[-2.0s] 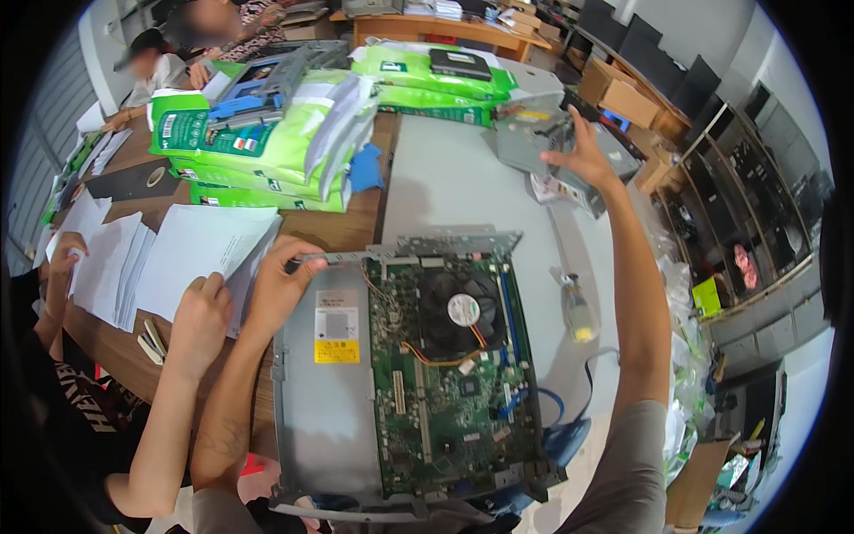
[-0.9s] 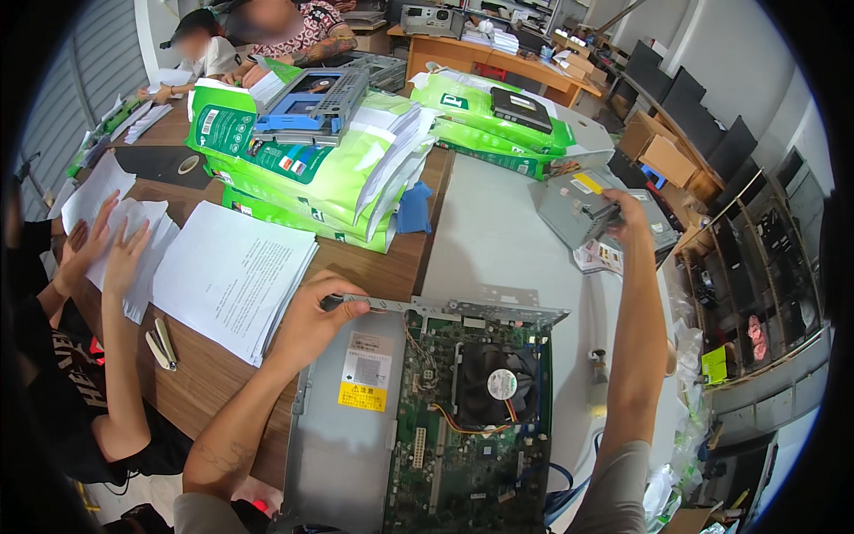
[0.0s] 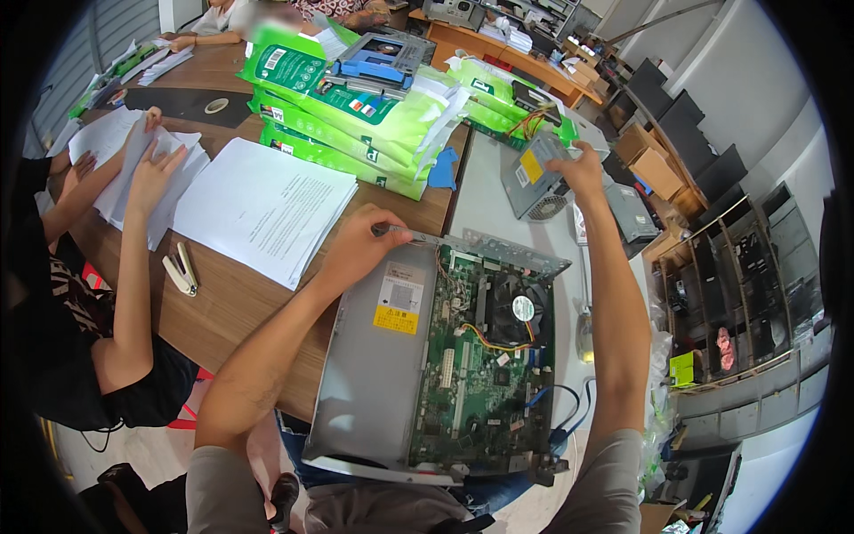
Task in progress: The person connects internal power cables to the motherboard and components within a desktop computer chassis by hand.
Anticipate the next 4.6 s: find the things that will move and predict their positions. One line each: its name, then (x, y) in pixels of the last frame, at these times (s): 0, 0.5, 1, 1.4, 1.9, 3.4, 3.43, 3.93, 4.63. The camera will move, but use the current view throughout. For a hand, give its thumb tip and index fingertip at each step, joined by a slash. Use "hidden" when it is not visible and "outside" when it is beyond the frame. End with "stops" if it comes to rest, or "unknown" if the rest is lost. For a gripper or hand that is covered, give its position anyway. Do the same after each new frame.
grey power supply unit with yellow label: (538, 178) (591, 166) (462, 327) (439, 367) (429, 377) (431, 389) (422, 382) stops
open desktop computer chassis with motherboard: (438, 358) (462, 339) (455, 337) (465, 330) stops
multicolored power cable bundle with connectors: (536, 123) (511, 167) (455, 260) (479, 304) (478, 320) stops
left hand: (409, 238)/(401, 231) (432, 227)/(419, 222) (397, 190)/(397, 178) (385, 409)/(414, 307) (389, 400)/(426, 333) (389, 434)/(435, 387) (386, 444)/(429, 397) (363, 442)/(354, 418) (389, 446)/(406, 428)
right hand: (548, 164)/(574, 142) (658, 155)/(644, 151) (539, 331)/(527, 314) (503, 376)/(505, 348) (478, 403)/(496, 360) (462, 426)/(489, 352) (461, 425)/(490, 351) (462, 415)/(500, 344) (455, 421)/(501, 341)

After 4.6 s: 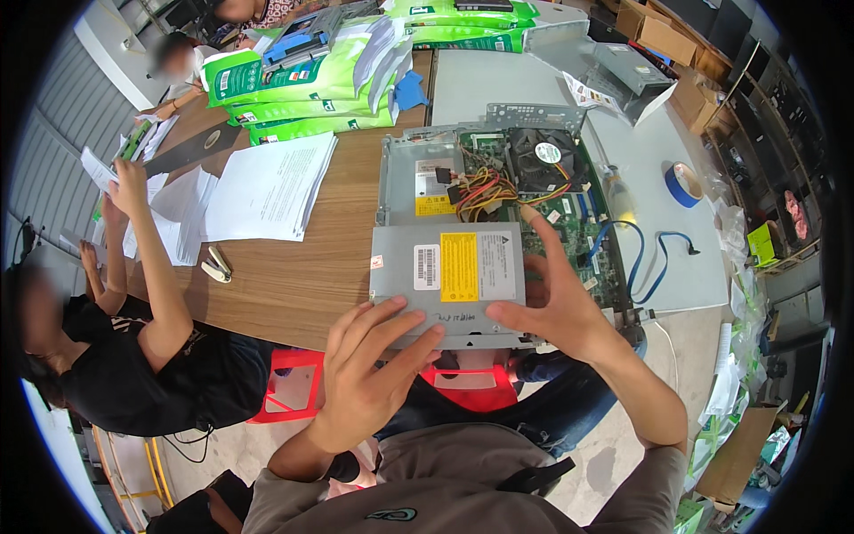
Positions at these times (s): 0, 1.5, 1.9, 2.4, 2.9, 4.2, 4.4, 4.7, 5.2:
multicolored power cable bundle with connectors: (482, 192) (470, 194) (461, 196) (460, 197) (463, 195) (494, 195) stops
left hand: (430, 362)/(436, 333) (356, 304)/(399, 237) (354, 298)/(384, 235) (345, 292)/(383, 235) (343, 295)/(375, 238) (450, 292)/(443, 236) (461, 287)/(450, 231) (453, 278)/(456, 227) (465, 298)/(452, 223)
right hand: (491, 313)/(530, 216) (511, 297)/(531, 223) (528, 281)/(544, 210) (529, 267)/(535, 218) (536, 258)/(528, 222) (521, 360)/(539, 311) (522, 354)/(538, 315) (525, 352)/(539, 324) (603, 377)/(614, 378)

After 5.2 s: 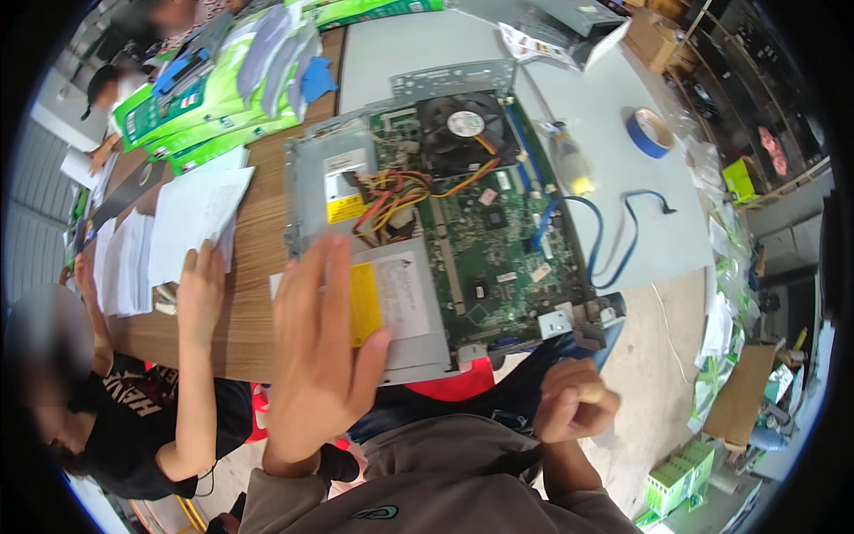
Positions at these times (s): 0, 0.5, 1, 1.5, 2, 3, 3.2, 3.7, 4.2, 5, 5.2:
grey power supply unit with yellow label: (371, 307) (375, 318) (451, 357) (460, 364) stops
open desktop computer chassis with motherboard: (434, 227) (444, 228) (443, 242) (456, 256) (456, 256) (456, 256) (456, 256) (456, 256) (449, 245) (422, 240) (418, 249)
blue SATA data cable: (608, 243) (608, 243) (608, 243) (608, 243) (603, 172) (631, 174) (491, 170) (217, 177) (162, 148) (584, 242) (576, 241)
multicolored power cable bundle with connectors: (390, 200) (390, 200) (390, 200) (390, 200) (409, 243) (374, 223) (372, 229) (371, 237) (398, 236) (414, 233) (403, 240)
left hand: (380, 333)/(346, 252) (342, 328)/(318, 267) (428, 429)/(397, 353) (369, 389)/(349, 324) (413, 273)/(436, 252) (384, 306)/(386, 272) (386, 302)/(390, 271) (372, 273)/(378, 241) (342, 241)/(340, 200) (348, 222)/(361, 182) (357, 217)/(367, 179)
right hand: (564, 389)/(576, 390) (582, 318)/(641, 290) (628, 246)/(665, 206) (664, 193)/(658, 147) (664, 127)/(663, 111) unknown

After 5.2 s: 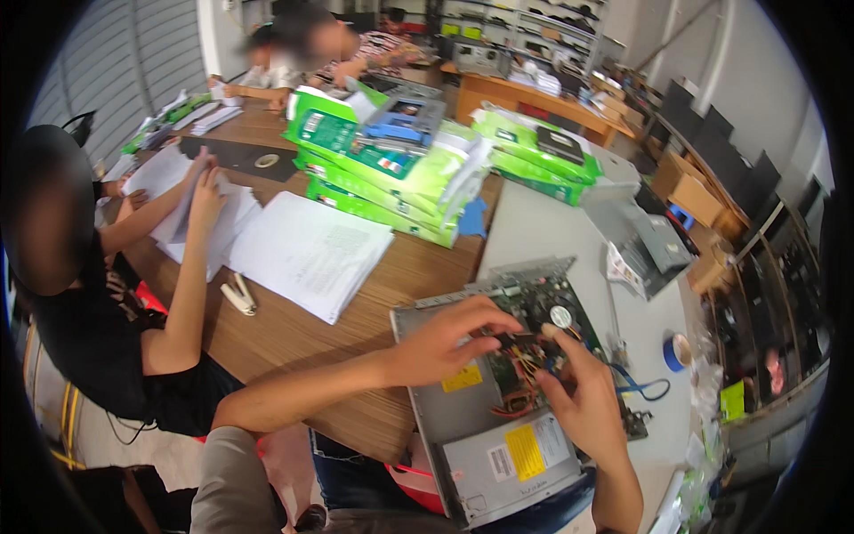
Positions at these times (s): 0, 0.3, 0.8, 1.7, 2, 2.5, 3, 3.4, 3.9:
blue SATA data cable: (646, 387) (646, 389) (647, 401) (636, 386) (627, 386) (614, 395) (576, 369) (570, 373) (556, 405)
multicolored power cable bundle with connectors: (523, 374) (520, 375) (523, 382) (509, 381) (509, 380) (505, 383) (508, 383) (502, 380) (501, 362)
left hand: (495, 346)/(518, 328) (511, 347)/(529, 328) (515, 363)/(507, 347) (497, 375)/(508, 325) (501, 375)/(507, 334) (508, 394)/(508, 329) (505, 390)/(505, 372) (505, 392)/(508, 370) (498, 401)/(510, 389)
right hand: (544, 377)/(554, 330) (541, 373)/(549, 330) (546, 358)/(551, 323) (521, 402)/(530, 363) (528, 397)/(533, 363) (517, 377)/(518, 348) (522, 382)/(531, 339) (520, 393)/(528, 337) (546, 407)/(551, 353)

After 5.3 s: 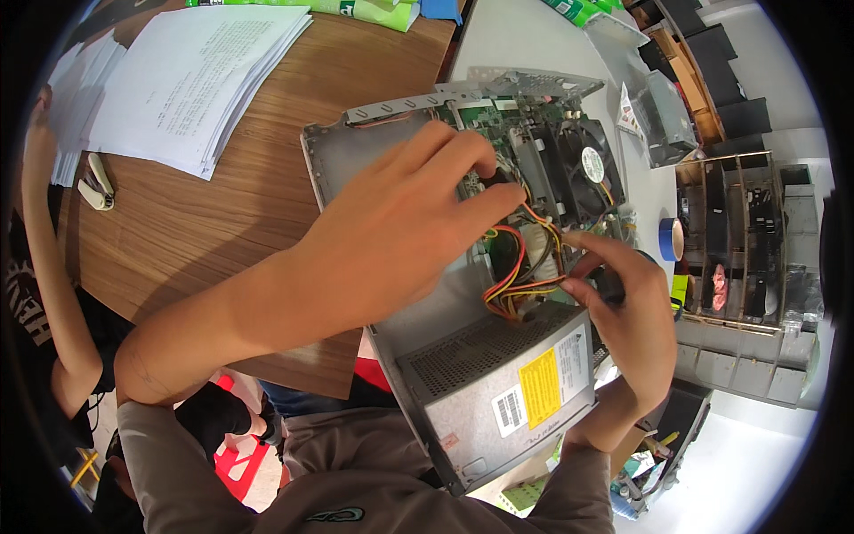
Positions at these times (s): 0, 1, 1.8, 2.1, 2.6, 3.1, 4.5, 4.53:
blue SATA data cable: (673, 307) (618, 291) (648, 250) (644, 261) (644, 264) (649, 266) (592, 283) (590, 282)
multicolored power cable bundle with connectors: (523, 264) (519, 249) (494, 303) (476, 297) (481, 300) (506, 288) (491, 282) (491, 282)
left hand: (447, 219)/(502, 193) (450, 311)/(487, 279) (478, 308)/(488, 286) (466, 283)/(463, 277) (473, 313)/(494, 311) (498, 264)/(512, 223) (472, 282)/(490, 264) (461, 284)/(480, 269)
right hand: (581, 285)/(580, 235) (559, 281)/(566, 231) (571, 328)/(565, 306) (557, 305)/(533, 269) (594, 334)/(553, 318) (583, 303)/(562, 287) (530, 290)/(537, 217) (531, 296)/(538, 217)

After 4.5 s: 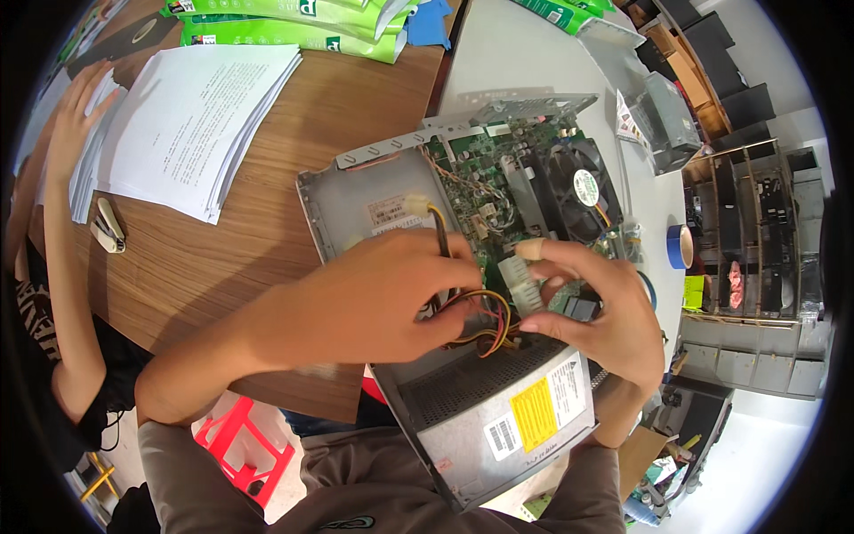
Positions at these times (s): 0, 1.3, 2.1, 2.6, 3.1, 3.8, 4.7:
blue SATA data cable: (582, 307) (589, 305) (580, 307) (614, 268) (621, 272) (625, 267) (610, 305)
left hand: (454, 315)/(472, 301) (472, 326)/(451, 293) (467, 314)/(445, 299) (455, 319)/(460, 306) (474, 324)/(477, 296) (452, 315)/(470, 301) (475, 284)/(540, 219)
right hand: (525, 323)/(527, 246) (532, 302)/(525, 257) (533, 337)/(514, 273) (578, 384)/(570, 361) (578, 380)/(570, 372) (569, 371)/(567, 350) (559, 315)/(571, 224)

